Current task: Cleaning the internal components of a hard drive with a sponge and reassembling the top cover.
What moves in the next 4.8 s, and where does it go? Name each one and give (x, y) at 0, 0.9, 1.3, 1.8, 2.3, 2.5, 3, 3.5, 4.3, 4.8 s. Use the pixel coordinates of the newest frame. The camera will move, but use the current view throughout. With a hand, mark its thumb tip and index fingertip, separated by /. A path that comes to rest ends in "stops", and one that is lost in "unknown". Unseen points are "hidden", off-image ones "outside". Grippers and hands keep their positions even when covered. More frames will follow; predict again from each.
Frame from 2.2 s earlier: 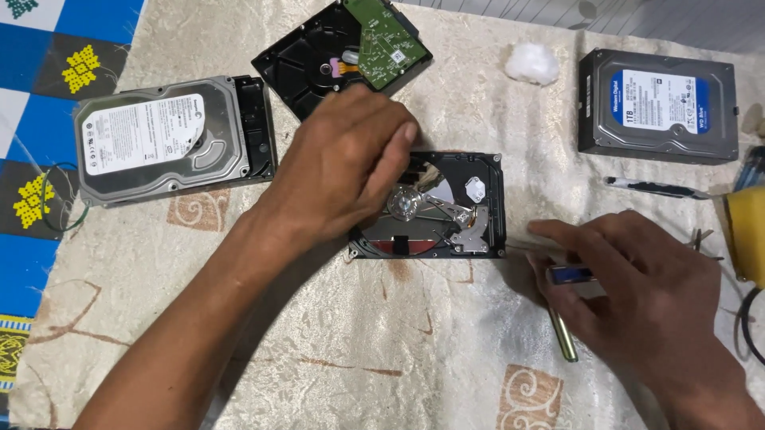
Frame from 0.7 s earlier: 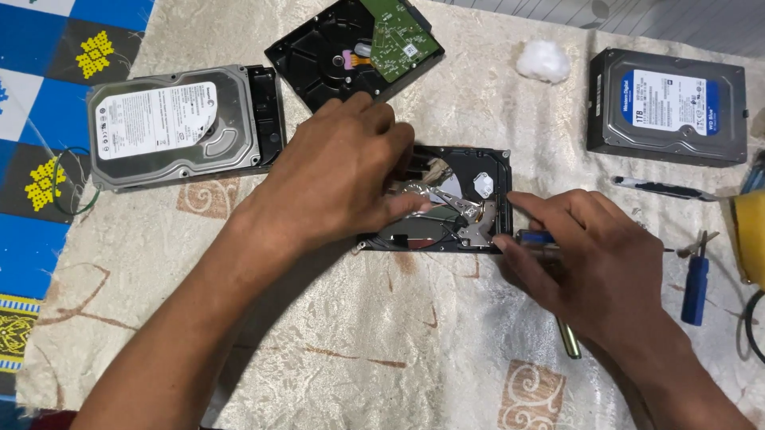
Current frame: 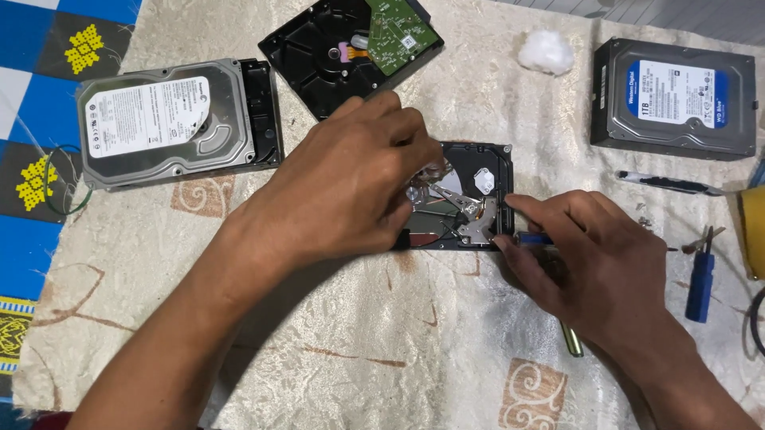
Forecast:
blue-handled screwdriver with long shaft: (541, 239) (542, 242) (543, 242) (546, 240) (550, 240) (551, 240) (706, 202) (593, 228) (579, 231) (586, 258)
left hand: (395, 195)/(433, 163) (421, 251)/(362, 240) (432, 274)/(370, 263) (461, 277)/(406, 241) (442, 243)/(393, 227) (424, 208)/(383, 205) (410, 285)/(423, 114) (409, 269)/(441, 113) (411, 268)/(427, 136) (408, 269)/(426, 134)
right hand: (502, 236)/(510, 200) (509, 237)/(511, 202) (512, 236)/(512, 203) (518, 235)/(514, 200) (517, 233)/(517, 200) (521, 233)/(522, 198) (624, 192)/(662, 149) (572, 236)/(579, 235) (558, 246)/(572, 229) (597, 236)/(600, 198)

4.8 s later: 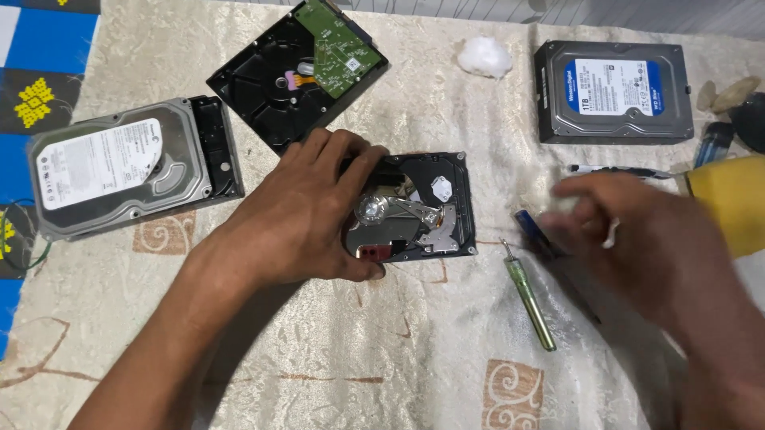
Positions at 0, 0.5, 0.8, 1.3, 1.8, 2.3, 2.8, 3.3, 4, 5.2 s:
open hard drive with exposed platter: (399, 209) (399, 207) (400, 207) (389, 208) (388, 208) (385, 207) (382, 207) (385, 204) (385, 207) (377, 200)
yellow sponge: (732, 201) (727, 209) outside (432, 234) (379, 233) (372, 212) (389, 215) (364, 264) (382, 275) (354, 250)
left hand: (377, 282)/(380, 149) (372, 284)/(383, 144) (375, 284)/(380, 144) (367, 286)/(364, 148) (388, 215)/(374, 151) (374, 218)/(371, 156) (358, 211)/(366, 161) (360, 216)/(367, 158) (368, 222)/(369, 157) (358, 235)/(333, 228)
right hand: (558, 228)/(557, 191) (687, 220)/(759, 176) (749, 190)/outside (449, 246)/(446, 205) (422, 236)/(397, 214) (415, 219)/(387, 182) (427, 224)/(400, 189) (385, 261)/(373, 257) (430, 281)/(382, 256) (405, 275)/(369, 226)

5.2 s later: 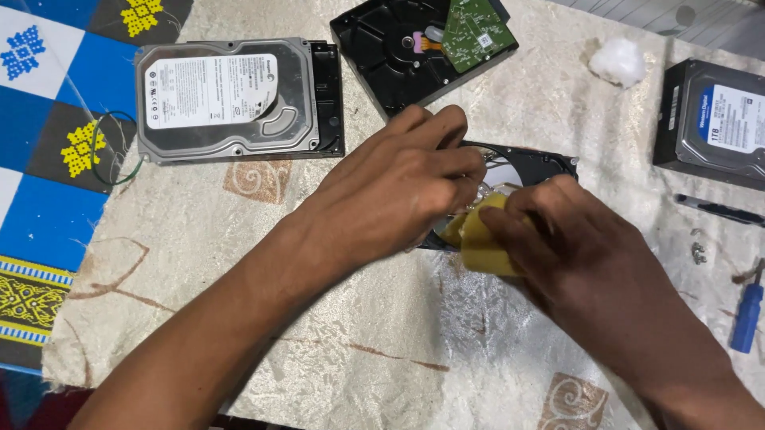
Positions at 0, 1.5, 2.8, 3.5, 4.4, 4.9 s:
open hard drive with exposed platter: (497, 191) (503, 195) (500, 205) (491, 211) (470, 188) (496, 209)
yellow sponge: (488, 239) (459, 257) (585, 170) (511, 155) (467, 230) (561, 177)
left hand: (465, 223)/(443, 210) (473, 212)/(441, 214) (457, 254)/(474, 120) (421, 270)/(457, 102) (421, 269)/(456, 92) (416, 266)/(458, 99)
right hand: (499, 272)/(490, 216) (489, 274)/(450, 242) (566, 174)/(573, 136) (511, 148)/(484, 118) (484, 218)/(437, 208) (547, 176)/(528, 151)

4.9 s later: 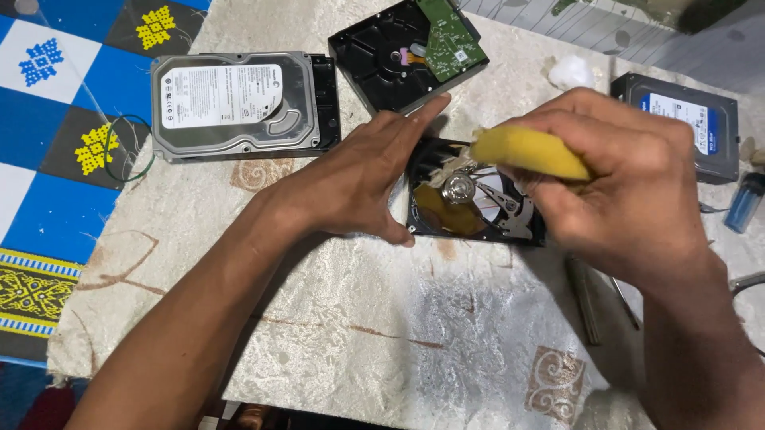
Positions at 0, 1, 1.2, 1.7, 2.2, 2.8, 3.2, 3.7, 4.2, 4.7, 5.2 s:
yellow sponge: (530, 153) (487, 141) (415, 191) (430, 208) (458, 148) (425, 165) (422, 185) (460, 128) (420, 198) (472, 136) (431, 176)
left hand: (409, 251)/(443, 97) (409, 249)/(442, 97) (406, 246)/(441, 99) (416, 239)/(440, 99) (407, 249)/(438, 89) (409, 245)/(437, 84) (411, 246)/(436, 81) (408, 247)/(436, 81) (409, 246)/(436, 78) (409, 247)/(434, 79) (413, 247)/(439, 83)
right hand: (519, 153)/(502, 132) (470, 155)/(477, 144) (433, 210)/(427, 191) (421, 212)/(417, 209) (459, 154)/(449, 141) (438, 187)/(421, 186) (423, 206)/(416, 195) (476, 143)/(463, 124) (444, 190)/(408, 192) (500, 155)/(475, 118) (455, 174)/(413, 165)

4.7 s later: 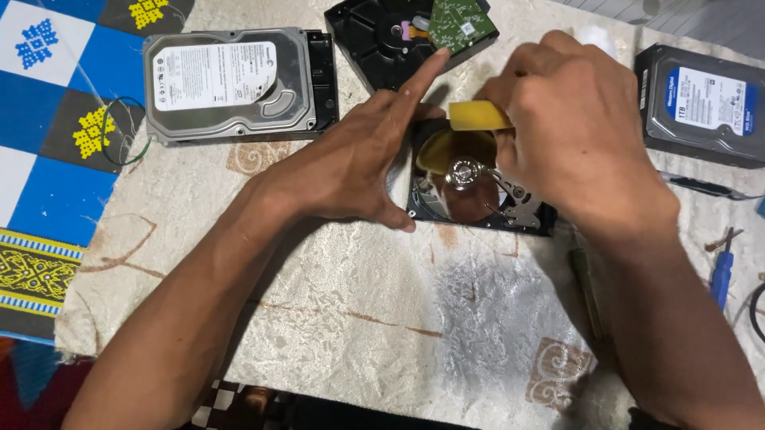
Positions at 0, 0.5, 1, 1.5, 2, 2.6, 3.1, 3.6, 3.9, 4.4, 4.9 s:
yellow sponge: (479, 116) (433, 159) (461, 130) (480, 118) (430, 155) (508, 114) (449, 123) (459, 104) (445, 121) (467, 100) (501, 115)
left hand: (411, 233)/(436, 54) (415, 234)/(442, 58) (415, 235)/(452, 64) (416, 233)/(447, 61) (418, 235)/(452, 60) (416, 234)/(447, 62) (420, 235)/(445, 58) (421, 239)/(445, 53) (423, 238)/(449, 57) (429, 241)/(446, 48) (426, 246)/(441, 54)
right hand: (509, 137)/(483, 97) (460, 157)/(415, 148) (489, 129)/(449, 114) (514, 143)/(504, 131) (445, 163)/(422, 150) (529, 135)/(517, 116) (451, 133)/(435, 121) (470, 110)/(458, 94) (453, 135)/(441, 119) (478, 116)/(463, 97) (515, 131)/(505, 103)

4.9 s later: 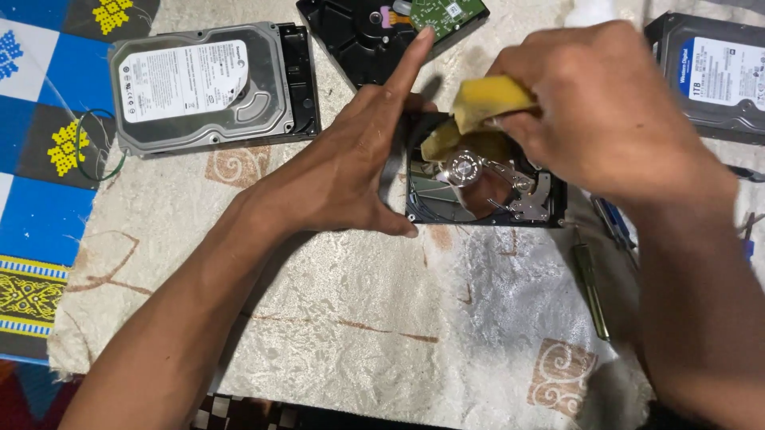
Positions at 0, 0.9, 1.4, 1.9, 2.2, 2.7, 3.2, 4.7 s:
yellow sponge: (493, 102) (426, 220) (481, 124) (424, 137) (480, 104) (508, 87) (552, 18) outside
left hand: (419, 245)/(416, 41) (426, 237)/(417, 41) (416, 243)/(425, 44) (417, 241)/(422, 40) (418, 245)/(421, 43) (418, 242)/(423, 39) (417, 242)/(431, 39) (419, 239)/(467, 57)
right hand: (508, 118)/(496, 89) (448, 192)/(412, 214) (518, 127)/(479, 102) (429, 129)/(415, 132) (508, 132)/(487, 111) (521, 98)/(514, 75) (509, 15)/outside outside

